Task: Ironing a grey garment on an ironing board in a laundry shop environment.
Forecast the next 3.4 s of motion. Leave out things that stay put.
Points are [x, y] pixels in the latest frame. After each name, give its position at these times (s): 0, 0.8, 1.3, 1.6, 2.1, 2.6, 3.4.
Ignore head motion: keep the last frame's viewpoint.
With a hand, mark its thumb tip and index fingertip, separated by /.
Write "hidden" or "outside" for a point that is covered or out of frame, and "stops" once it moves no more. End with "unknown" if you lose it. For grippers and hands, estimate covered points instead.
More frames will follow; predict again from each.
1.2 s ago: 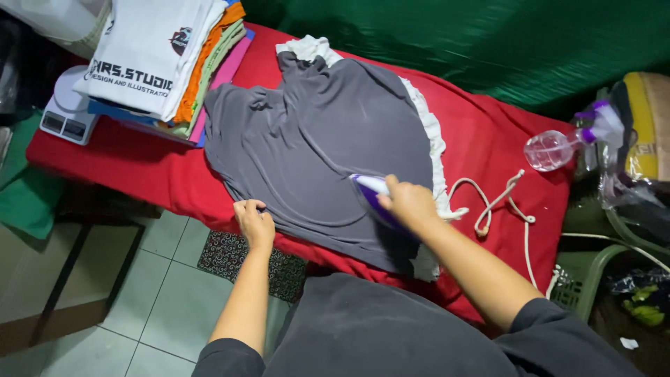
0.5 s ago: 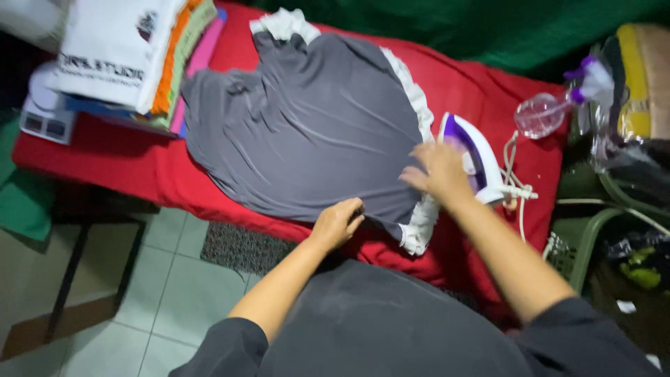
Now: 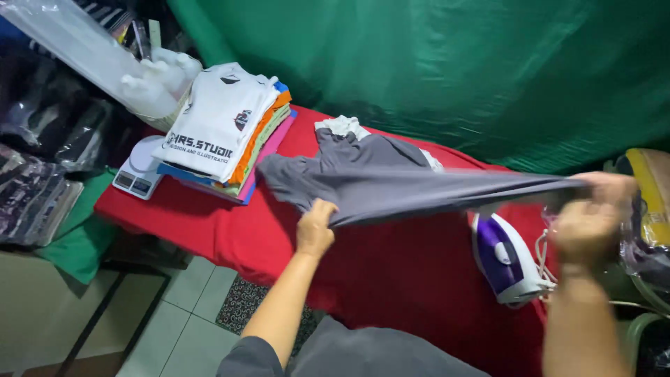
grey garment with white trim: [382, 183] [408, 161] [404, 174] [398, 166] [414, 178] [389, 165] [387, 147]
left hand: [323, 225]/[335, 212] [259, 142]/[264, 132] [332, 256]/[345, 257] [372, 228]/[381, 218] [356, 161]/[349, 158] [409, 175]/[409, 166] [376, 75]/[370, 65]
right hand: [578, 201]/[573, 184] [646, 222]/[652, 213] [525, 218]/[521, 208] [524, 233]/[513, 221] [573, 235]/[564, 225] [423, 179]/[417, 171] [412, 193]/[417, 189]

